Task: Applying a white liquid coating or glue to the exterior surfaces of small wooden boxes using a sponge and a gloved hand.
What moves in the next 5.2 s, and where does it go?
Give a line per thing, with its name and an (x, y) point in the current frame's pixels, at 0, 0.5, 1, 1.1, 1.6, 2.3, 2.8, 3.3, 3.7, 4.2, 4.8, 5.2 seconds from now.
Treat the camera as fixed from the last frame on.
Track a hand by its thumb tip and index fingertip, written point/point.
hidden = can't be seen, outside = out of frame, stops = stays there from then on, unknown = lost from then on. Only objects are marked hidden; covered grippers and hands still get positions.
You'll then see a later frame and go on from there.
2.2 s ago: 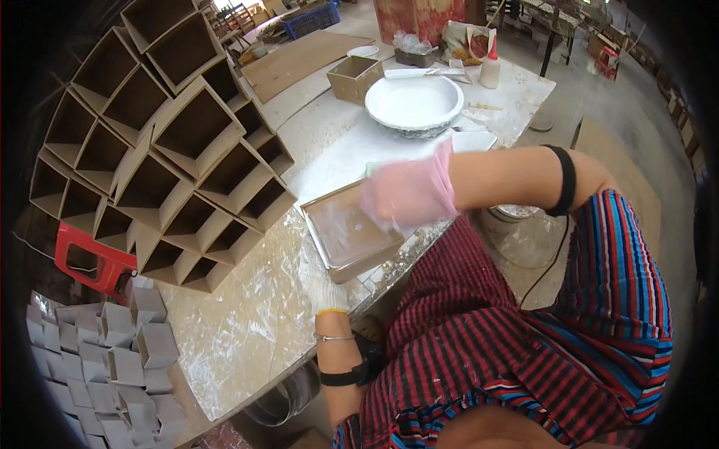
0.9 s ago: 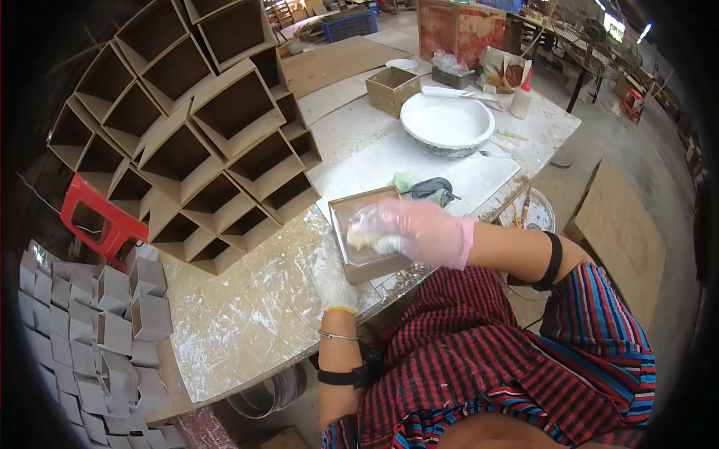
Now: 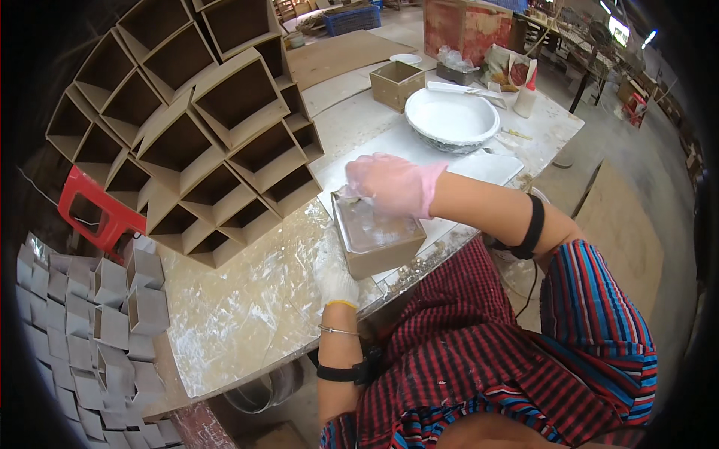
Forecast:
pale yellow sponge: (349, 199) (331, 194) (367, 231) (386, 239) (383, 206) (408, 189) (412, 207) (416, 224) (419, 239) hidden hidden hidden
left hand: (325, 237)/(336, 229) (327, 237)/(334, 229) (330, 233)/(336, 226) (327, 233)/(334, 226) (320, 243)/(329, 229) (326, 236)/(333, 227) (329, 234)/(333, 226) (330, 240)/(333, 228) (323, 251)/(326, 233) (367, 255)/(333, 229) (348, 254)/(333, 235) (350, 257)/(333, 238)
right hand: (371, 198)/(362, 186) (351, 193)/(337, 183) (392, 227)/(372, 218) (403, 225)/(384, 219) (413, 216)/(386, 216) (424, 192)/(408, 183) (407, 187)/(398, 177) (443, 228)/(428, 220) (446, 243)/(434, 229) (440, 276)/(427, 266) (405, 288)/(390, 272) (403, 294)/(392, 281)

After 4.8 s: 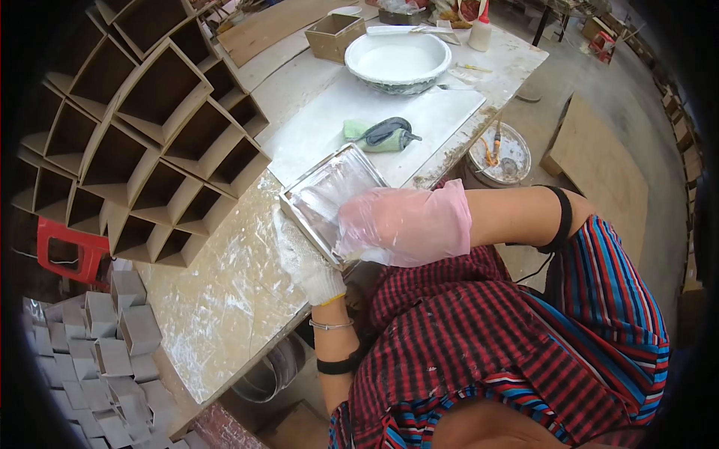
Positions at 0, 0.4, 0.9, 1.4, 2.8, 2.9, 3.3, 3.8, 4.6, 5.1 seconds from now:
small wooden box: (333, 202) (333, 202) (321, 196) (318, 195) (332, 197) (330, 198) (329, 203) (331, 207) (330, 207) (323, 200)
pale yellow sponge: hidden hidden hidden (305, 227) hidden hidden (290, 180) (282, 177) (280, 181) (343, 134)
left hand: (310, 222)/(290, 205) (314, 223)/(292, 207) (308, 219)/(288, 206) (301, 227)/(287, 215) (282, 218)/(284, 204) (281, 219)/(284, 205) (283, 220)/(287, 206) (283, 217)/(289, 204) (280, 219)/(285, 206) (279, 224)/(284, 211)
right hand: (370, 248)/(350, 234) (368, 255)/(354, 243) (347, 245)/(337, 233) (356, 248)/(328, 242) (339, 153)/(334, 142) (329, 158)/(324, 147) (299, 175)/(285, 163) (296, 178)/(282, 171) (290, 166)/(264, 164) (366, 136)/(338, 127)

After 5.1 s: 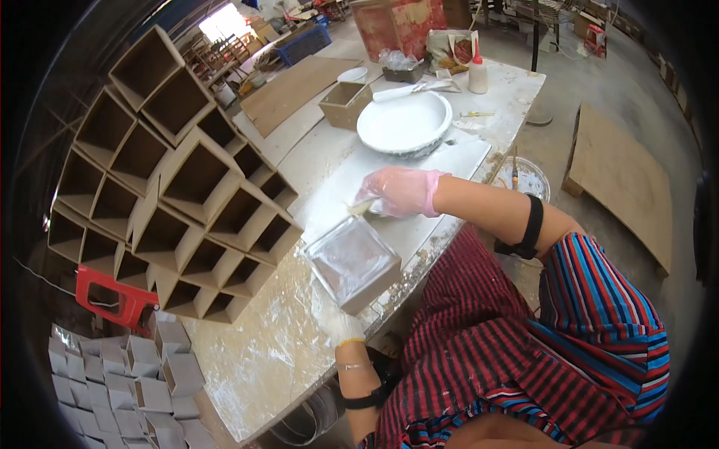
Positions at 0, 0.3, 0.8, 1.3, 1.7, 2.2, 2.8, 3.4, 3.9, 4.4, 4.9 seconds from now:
small wooden box: (353, 264) (346, 284) hidden hidden hidden hidden hidden (339, 262) (336, 258) (329, 265) (325, 268)
pale yellow sponge: (362, 207) (375, 88) (359, 57) (355, 72) (353, 62) (349, 49) (344, 31) (332, 142) (356, 182) (361, 191) (361, 191)
green and dark gray sponge: (390, 203) (390, 203) (390, 203) (390, 203) (390, 203) (390, 203) (390, 203) (390, 203) (390, 203) (375, 203) (362, 243)
left hand: (314, 288)/(318, 275) (332, 294)/(324, 285) unknown
right hand: (382, 206)/(357, 200) (384, 98)/(373, 89) (370, 59)/(362, 57) (361, 76)/(359, 72) (365, 80)/(365, 82) (364, 81)/(362, 80) (351, 38)/(347, 35) (343, 150)/(341, 144) (380, 186)/(386, 182) (384, 225)/(373, 197) (377, 257)/(351, 233)

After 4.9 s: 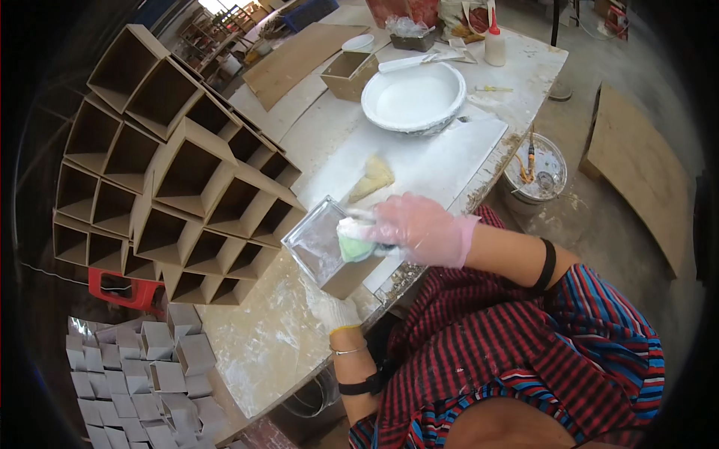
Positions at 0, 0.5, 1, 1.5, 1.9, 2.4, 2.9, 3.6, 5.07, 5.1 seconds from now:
small wooden box: (330, 246) (337, 243) (301, 254) (342, 225) (342, 233) (340, 233) (343, 233) (352, 250) (351, 229) (353, 227)
green and dark gray sponge: (362, 238) (377, 221) (371, 186) (381, 179) (317, 188) (350, 195) (364, 214) (291, 258) (309, 206) (320, 190)
left hand: (308, 275)/(311, 261) (313, 271)/(309, 260) (264, 275)/(252, 261) (383, 248)/(368, 210) (371, 262)/(335, 234) (369, 266)/(317, 234) (366, 265)/(315, 236) (368, 259)/(316, 237) (363, 269)/(306, 239) (363, 268)/(307, 237)
right hand: (380, 246)/(352, 222) (400, 224)/(374, 209) (388, 195)/(371, 177) (391, 192)/(374, 164) (337, 189)/(316, 168) (378, 208)/(350, 182) (402, 209)/(365, 205) (317, 262)/(305, 248) (325, 207)/(307, 201) (332, 195)/(314, 189)

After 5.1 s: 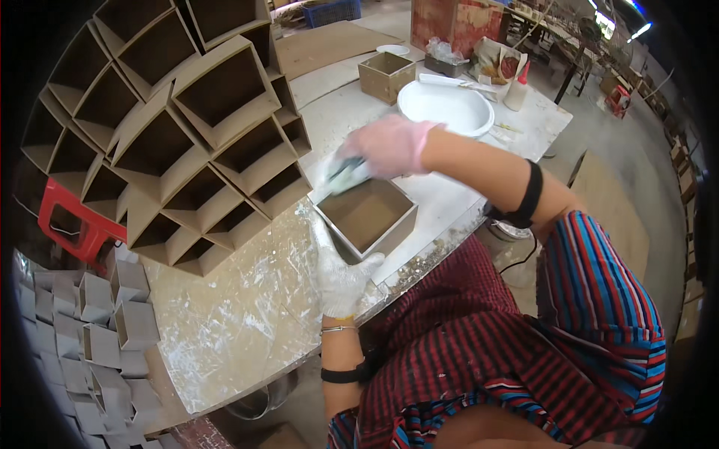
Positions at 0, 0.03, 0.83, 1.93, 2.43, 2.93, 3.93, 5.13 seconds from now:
small wooden box: (366, 216) (369, 214) (362, 219) (365, 221) (390, 214) (365, 222) (343, 213) (352, 229)
green and dark gray sponge: (344, 175) (361, 161) (427, 175) (441, 110) (444, 111) (460, 110) (390, 194) (356, 153)
left hand: (368, 260)/(314, 215) (369, 260)/(315, 213) (368, 260)/(311, 213) (353, 254)/(301, 223) (372, 212)/(366, 189) (391, 209)/(375, 211) (384, 214)/(357, 186) (325, 228)/(329, 210)
right hand: (351, 184)/(330, 173) (363, 173)/(342, 163) (439, 189)/(423, 170) (459, 117)/(448, 109) (462, 120)/(450, 110) (471, 122)/(458, 105) (403, 209)/(389, 176) (368, 180)/(354, 144)

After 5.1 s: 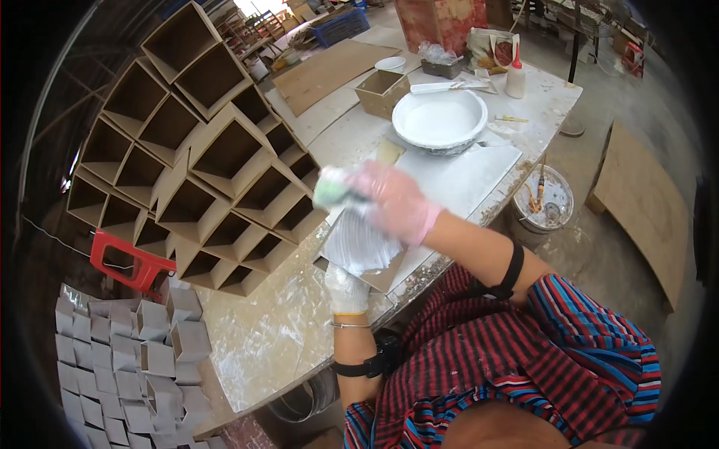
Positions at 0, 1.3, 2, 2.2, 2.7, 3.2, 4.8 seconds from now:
small wooden box: (364, 247) (334, 237) (338, 231) (336, 231) (335, 239) (361, 250) (371, 257)
green and dark gray sponge: (336, 191) (366, 209) (374, 217) (368, 256) (377, 227) (356, 189) (321, 208)
left hand: (339, 249)/(342, 233) (354, 241)/(340, 229) (339, 233)/(342, 218) (343, 232)/(342, 224) (372, 234)/(347, 209) (361, 241)/(356, 224) (367, 247)/(357, 231)
right hand: (350, 211)/(332, 184) (383, 229)/(360, 196) (385, 240)/(369, 216) (381, 257)/(362, 233) (398, 232)/(376, 212) (374, 203)/(354, 180) (333, 230)/(310, 212)

